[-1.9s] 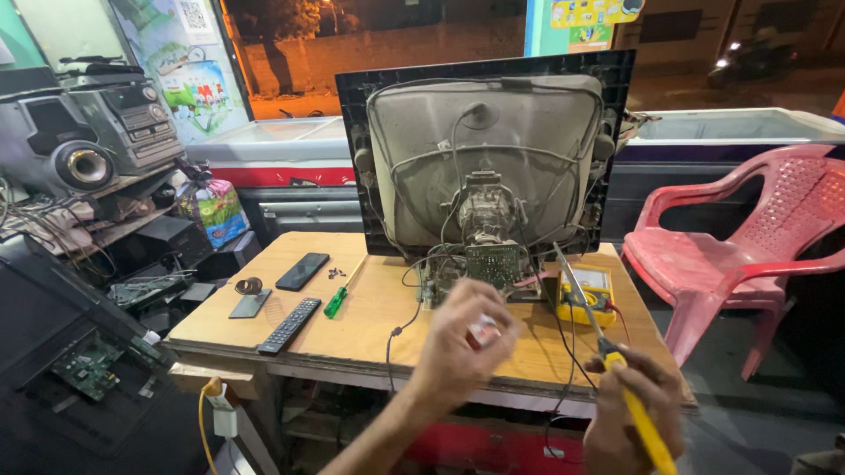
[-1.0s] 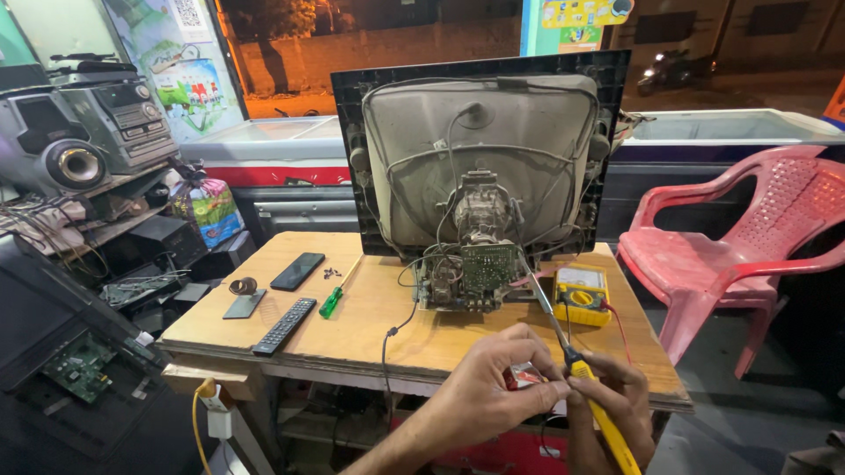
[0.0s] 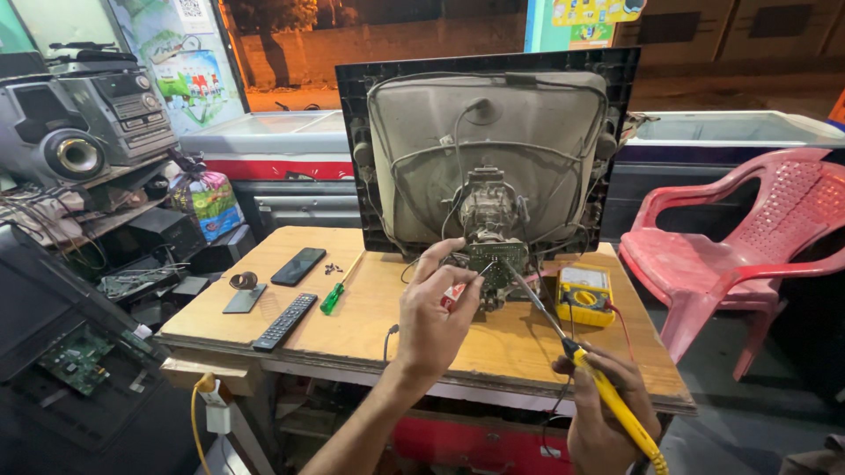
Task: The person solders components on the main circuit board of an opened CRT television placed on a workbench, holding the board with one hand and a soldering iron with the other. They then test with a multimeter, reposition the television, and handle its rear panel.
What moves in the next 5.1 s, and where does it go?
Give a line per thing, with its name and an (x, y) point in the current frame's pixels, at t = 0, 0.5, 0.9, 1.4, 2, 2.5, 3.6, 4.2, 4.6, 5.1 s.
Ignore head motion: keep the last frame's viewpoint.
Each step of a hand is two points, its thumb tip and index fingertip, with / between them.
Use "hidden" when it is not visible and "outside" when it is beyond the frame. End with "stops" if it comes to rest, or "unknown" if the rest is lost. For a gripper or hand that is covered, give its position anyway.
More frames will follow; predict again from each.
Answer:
yellow-handled soldering iron: (580, 356) (577, 355) (577, 354) (580, 354) (583, 356) (574, 357) (538, 371) stops
right hand: (583, 372)/(594, 356) (580, 368)/(587, 352) (580, 368)/(588, 353) (582, 370)/(589, 353) (589, 369)/(595, 353) (576, 372)/(585, 358) (527, 384)/(545, 376) stops

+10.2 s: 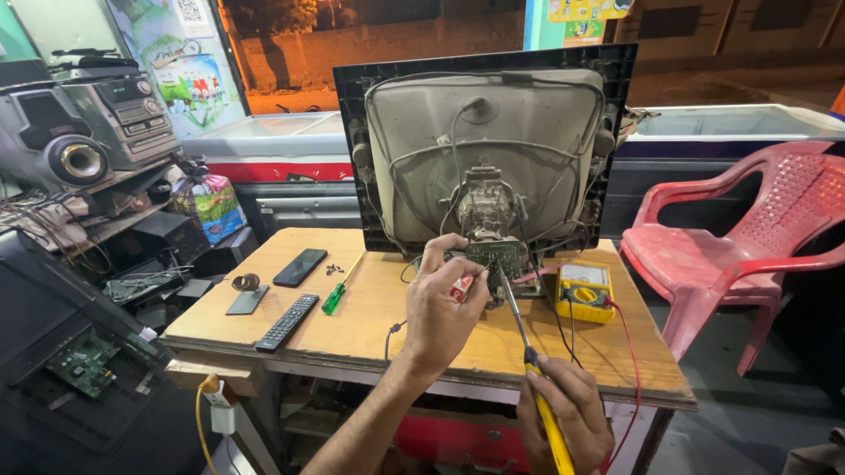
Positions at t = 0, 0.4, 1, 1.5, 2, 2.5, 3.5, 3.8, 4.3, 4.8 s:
yellow-handled soldering iron: (533, 368) (535, 368) (534, 369) (557, 384) (576, 374) (596, 365) (538, 364) stops
right hand: (525, 376)/(535, 370) (527, 378)/(538, 371) (526, 379)/(535, 372) (549, 390)/(558, 388) (771, 424)/(780, 410) (597, 399)/(614, 388) (533, 393)/(529, 386) (520, 406)/(515, 387) (520, 395)/(517, 386) (527, 401)/(526, 392)

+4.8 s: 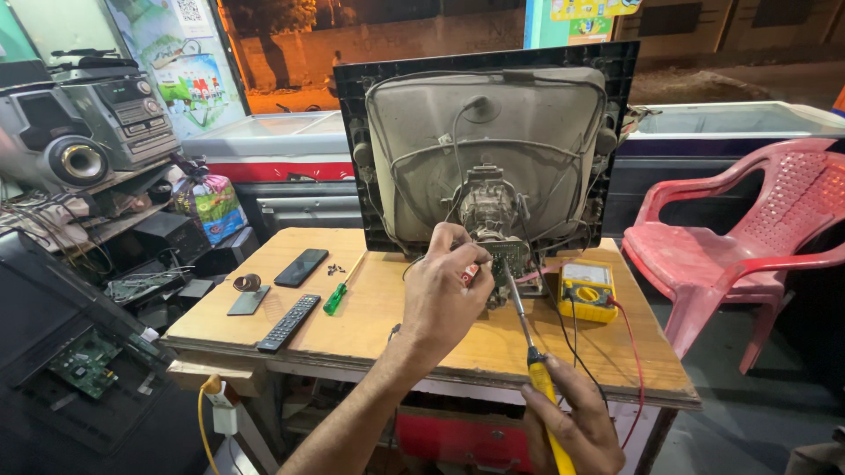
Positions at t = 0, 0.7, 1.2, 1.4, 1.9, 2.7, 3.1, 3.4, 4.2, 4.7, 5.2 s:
yellow-handled soldering iron: (536, 367) (537, 366) (539, 365) (544, 366) (544, 365) (587, 380) (807, 450) (702, 399) (583, 362) (580, 358) (577, 358)
right hand: (531, 402)/(529, 393) (530, 389)/(531, 382) (532, 389)/(533, 383) (535, 385)/(540, 382) (537, 383)/(543, 379) (592, 397)/(603, 384) (782, 423)/(782, 404) (728, 427)/(729, 404) (596, 378)/(600, 367) (591, 372)/(595, 360) (587, 374)/(591, 363)

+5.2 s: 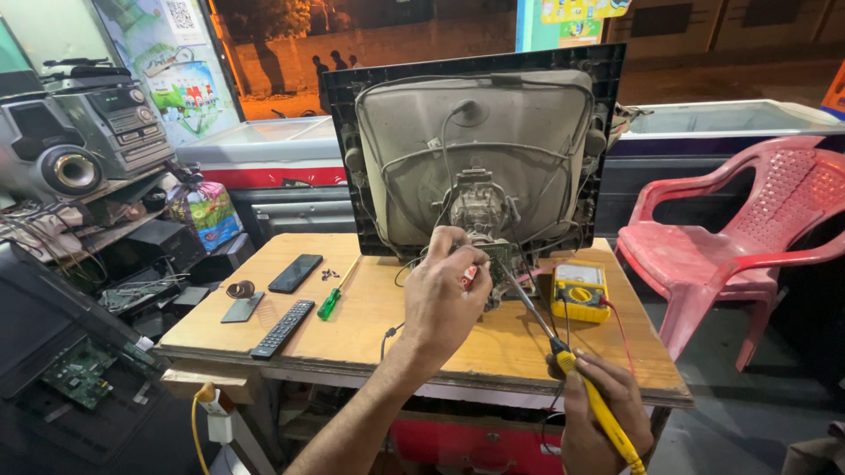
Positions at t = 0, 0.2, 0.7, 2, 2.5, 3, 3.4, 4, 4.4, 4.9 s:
right hand: (575, 374)/(579, 363) (576, 374)/(580, 363) (579, 375)/(583, 362) (592, 368)/(591, 355) (594, 369)/(595, 356) (593, 369)/(594, 356) (584, 372)/(590, 360) stops

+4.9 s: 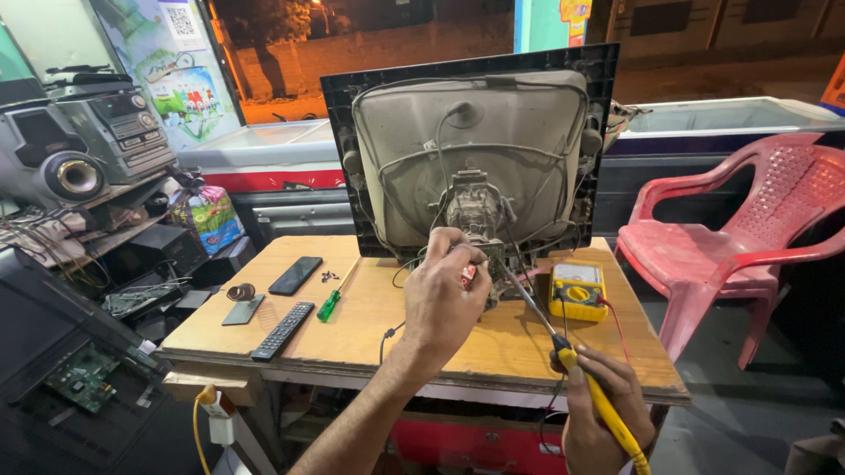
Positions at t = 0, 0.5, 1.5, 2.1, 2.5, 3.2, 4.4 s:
yellow-handled soldering iron: (568, 358) (564, 360) (570, 358) (608, 380) (817, 471) (551, 365) (595, 368)
small red and white solder wire spool: (467, 276) (467, 277) (467, 277) (453, 284) (408, 317) (490, 392) (412, 340)
left hand: (482, 270)/(478, 260) (483, 268)/(479, 259) (483, 267)/(478, 260) (477, 271)/(471, 263) (436, 303)/(426, 300) (527, 412)/(517, 401) (446, 326)/(443, 332)
right hand: (577, 369)/(581, 361) (575, 372)/(578, 363) (582, 370)/(586, 362) (626, 404)/(629, 389) (792, 427)/(798, 415) (539, 393)/(538, 384) (590, 396)/(611, 383)

